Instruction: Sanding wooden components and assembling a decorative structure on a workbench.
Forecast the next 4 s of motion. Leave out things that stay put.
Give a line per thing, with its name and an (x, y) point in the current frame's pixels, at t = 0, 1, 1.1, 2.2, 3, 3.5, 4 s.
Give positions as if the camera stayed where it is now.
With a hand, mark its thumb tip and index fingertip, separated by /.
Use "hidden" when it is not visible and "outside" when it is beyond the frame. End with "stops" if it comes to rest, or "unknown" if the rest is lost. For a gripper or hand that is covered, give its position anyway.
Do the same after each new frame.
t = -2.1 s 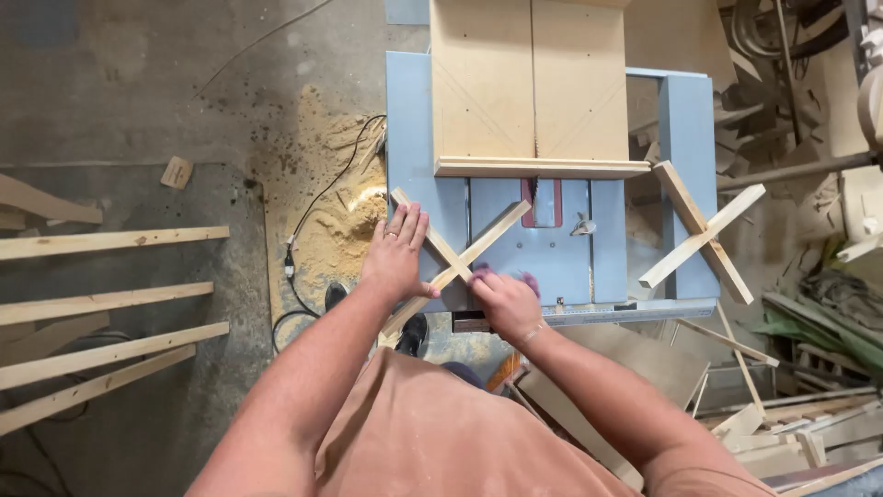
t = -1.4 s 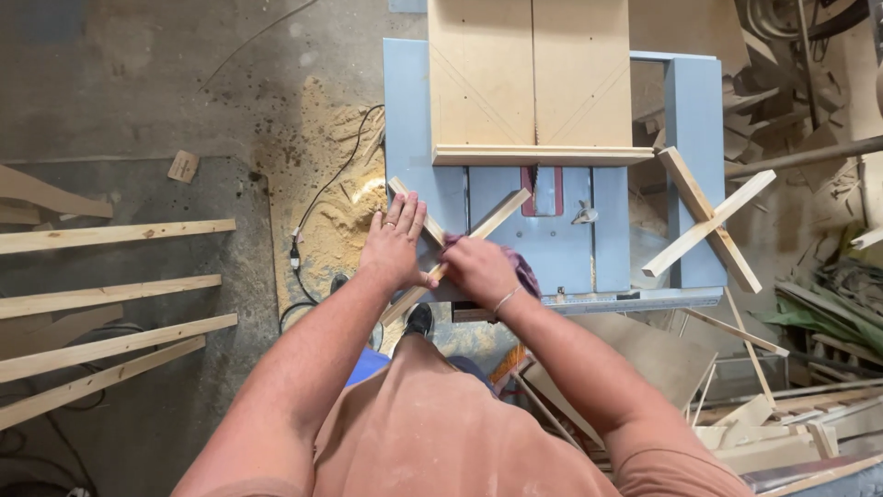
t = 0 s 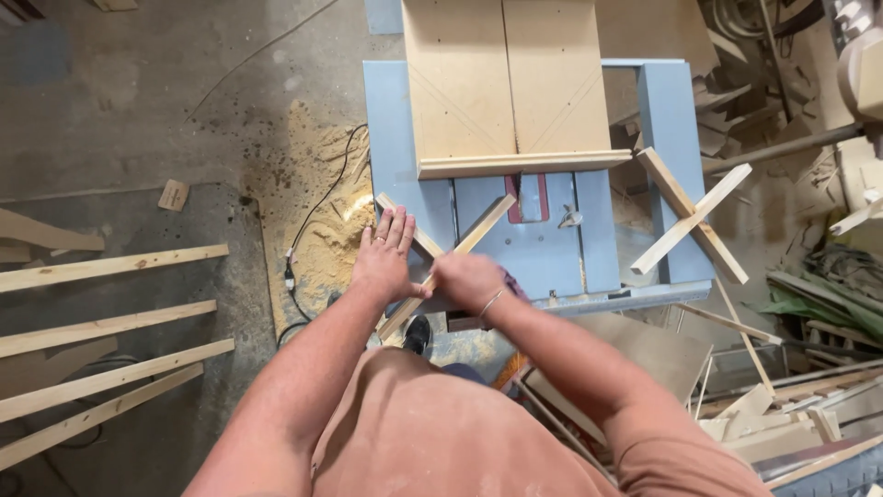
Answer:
wooden X-shaped cross: hidden (451, 267) (447, 261) (311, 272) (350, 276) (438, 273) (431, 276)
purple rag: (508, 283) (516, 300) (504, 286) (469, 234) (485, 285) (537, 411) (491, 366)
right hand: (435, 269)/(443, 277) (458, 279)/(462, 278) (431, 256)/(435, 255) (472, 240)/(466, 232) (477, 298)/(478, 286) (526, 390)/(522, 390) (479, 346)/(478, 328)

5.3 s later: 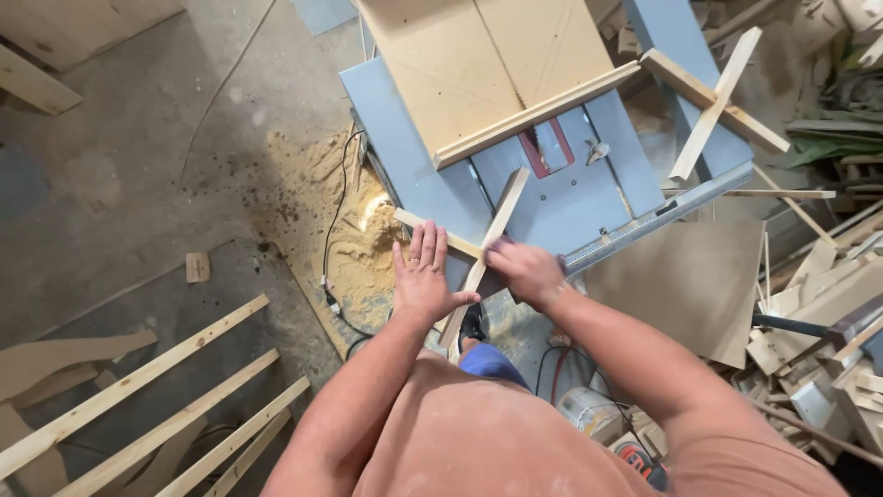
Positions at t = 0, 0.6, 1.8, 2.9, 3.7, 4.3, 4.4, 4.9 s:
wooden X-shaped cross: (484, 254) (485, 255) (486, 254) (497, 255) (482, 304) (495, 311) stops
purple rag: (502, 251) (511, 255) (549, 270) (554, 367) (438, 370) (470, 340) (472, 335) (453, 346)
left hand: (480, 302)/(442, 232) (483, 300)/(442, 232) (467, 315)/(441, 232) (480, 258)/(473, 246) (463, 293)/(480, 282) (454, 331)/(524, 305) stops
right hand: (491, 263)/(490, 259) (501, 265)/(497, 258) (477, 258)/(481, 258) (561, 341)/(562, 345) (451, 370)/(456, 367) (471, 317)/(464, 314) (475, 320)/(469, 314) (472, 350)/(477, 341)

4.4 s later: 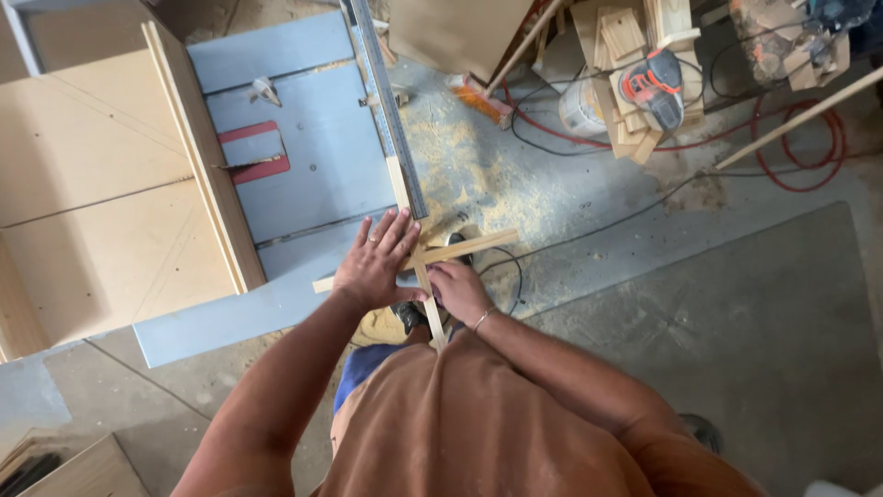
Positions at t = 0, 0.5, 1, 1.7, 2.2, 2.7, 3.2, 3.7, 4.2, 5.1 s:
purple rag: (444, 276) (454, 291) (441, 280) (499, 293) (444, 271) (440, 271) (450, 271) (451, 272) (450, 275) (556, 229)
left hand: (429, 308)/(420, 225) (430, 306)/(423, 224) (429, 308)/(422, 226) (431, 306)/(423, 224) (429, 307)/(420, 227) (427, 306)/(418, 226) (427, 306)/(419, 226) (426, 310)/(416, 229) (428, 308)/(417, 227) (399, 272)/(393, 264)
right hand: (428, 272)/(424, 271) (461, 274)/(455, 263) (443, 278)/(447, 269) (513, 285)/(505, 283) (428, 274)/(436, 293) (421, 271)/(435, 301) (440, 275)/(449, 308) (459, 278)/(466, 308) (454, 282)/(459, 305) (574, 218)/(570, 232)

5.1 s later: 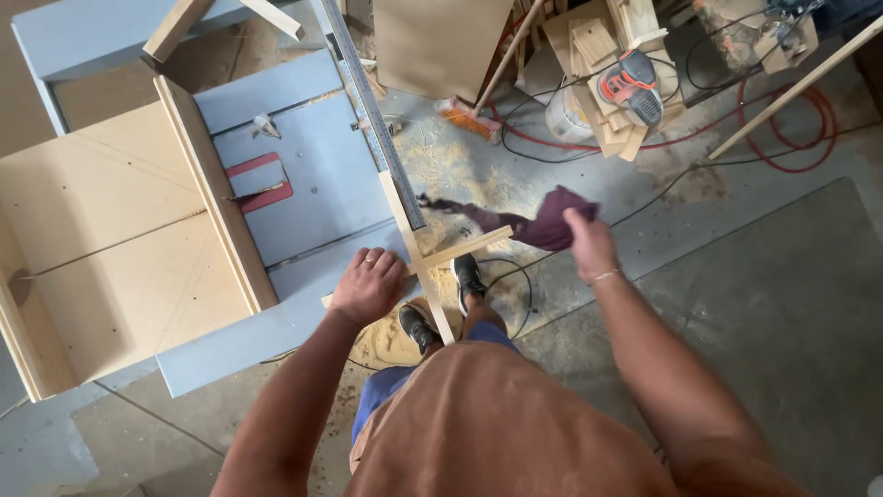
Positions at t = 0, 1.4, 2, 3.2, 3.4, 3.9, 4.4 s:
purple rag: (549, 222) (449, 276) (422, 272) (457, 276) (456, 271) (448, 273) (488, 268)
left hand: (404, 278)/(398, 272) (431, 293)/(398, 234) (425, 290)/(400, 231) stops
right hand: (565, 208)/(564, 224) (438, 283)/(453, 300) (436, 279)/(438, 290) (458, 293)/(455, 295) (445, 292)/(454, 308) (431, 283)/(438, 290) (503, 272)/(511, 261)

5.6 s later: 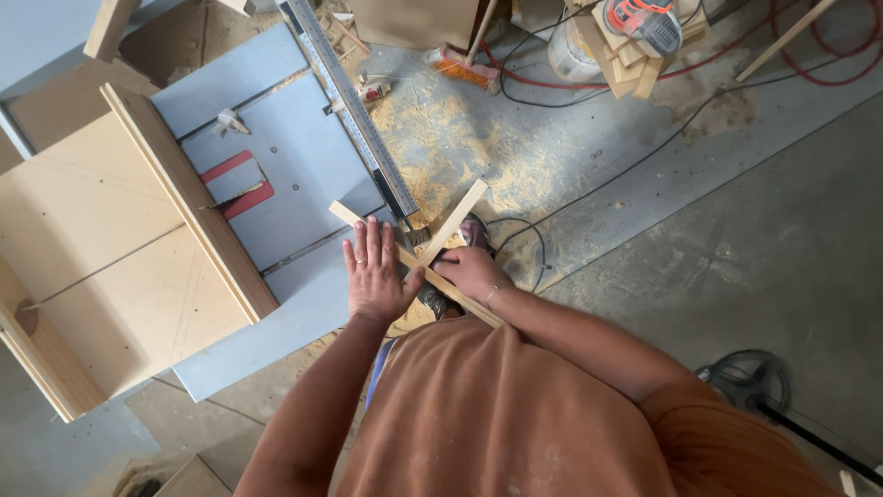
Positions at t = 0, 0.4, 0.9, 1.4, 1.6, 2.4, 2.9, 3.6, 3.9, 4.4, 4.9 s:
wooden X-shaped cross: (419, 266) (421, 267) (421, 265) (420, 266) (419, 260) (401, 246) (427, 275) stops
purple rag: (462, 250) (454, 258) (455, 252) (453, 255) (454, 260) (496, 208) (522, 305) (453, 247) (450, 263) (501, 263) (451, 260)
left hand: (425, 271)/(388, 225) (425, 274)/(389, 227) (426, 275)/(390, 227) (425, 275)/(391, 226) (426, 273)/(388, 224) (382, 263)/(374, 265) (421, 281)/(411, 249) (434, 289)/(407, 243) stops
right hand: (432, 269)/(436, 265) (434, 268)/(437, 269) (433, 267)/(437, 267) (434, 266)/(434, 266) (445, 270)/(447, 260) (509, 187)/(502, 192) (529, 281)/(528, 274) (443, 272)/(436, 270) (444, 271)/(437, 268) (495, 252)/(483, 248) (438, 274)/(451, 278)

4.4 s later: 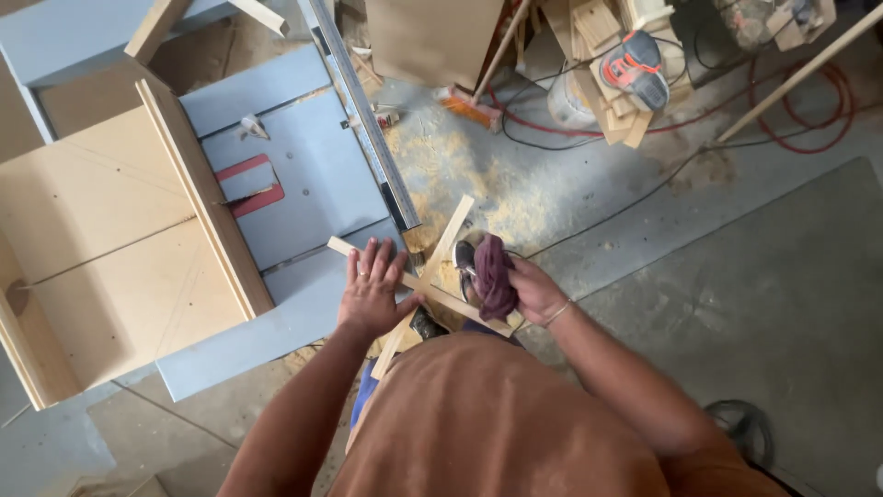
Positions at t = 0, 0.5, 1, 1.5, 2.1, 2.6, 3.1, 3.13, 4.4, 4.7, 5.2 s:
wooden X-shaped cross: (421, 286) (422, 286) (421, 284) (416, 281) (421, 285) (420, 284) (420, 285) (418, 285) (395, 265) (412, 281) (418, 271)
purple rag: (493, 276) (445, 273) (454, 268) (434, 276) (467, 260) (446, 275) (449, 268) (447, 269) (495, 260) (467, 268) (449, 276)
left hand: (429, 304)/(404, 253) (428, 303)/(402, 252) (428, 301)/(402, 252) (424, 301)/(401, 250) (429, 301)/(402, 253) (428, 297)/(401, 253) (427, 299)/(401, 254) (427, 300)/(402, 254) (380, 260)/(377, 256) (397, 272)/(407, 260) (417, 281)/(401, 236)
right hand: (487, 265)/(476, 261) (431, 285)/(443, 291) (453, 280)/(459, 287) (425, 295)/(431, 298) (454, 286)/(472, 303) (444, 279)/(443, 288) (436, 281)/(440, 292) (438, 282)/(441, 292) (520, 250)/(506, 245) (468, 271)/(469, 277) (448, 278)/(454, 292)

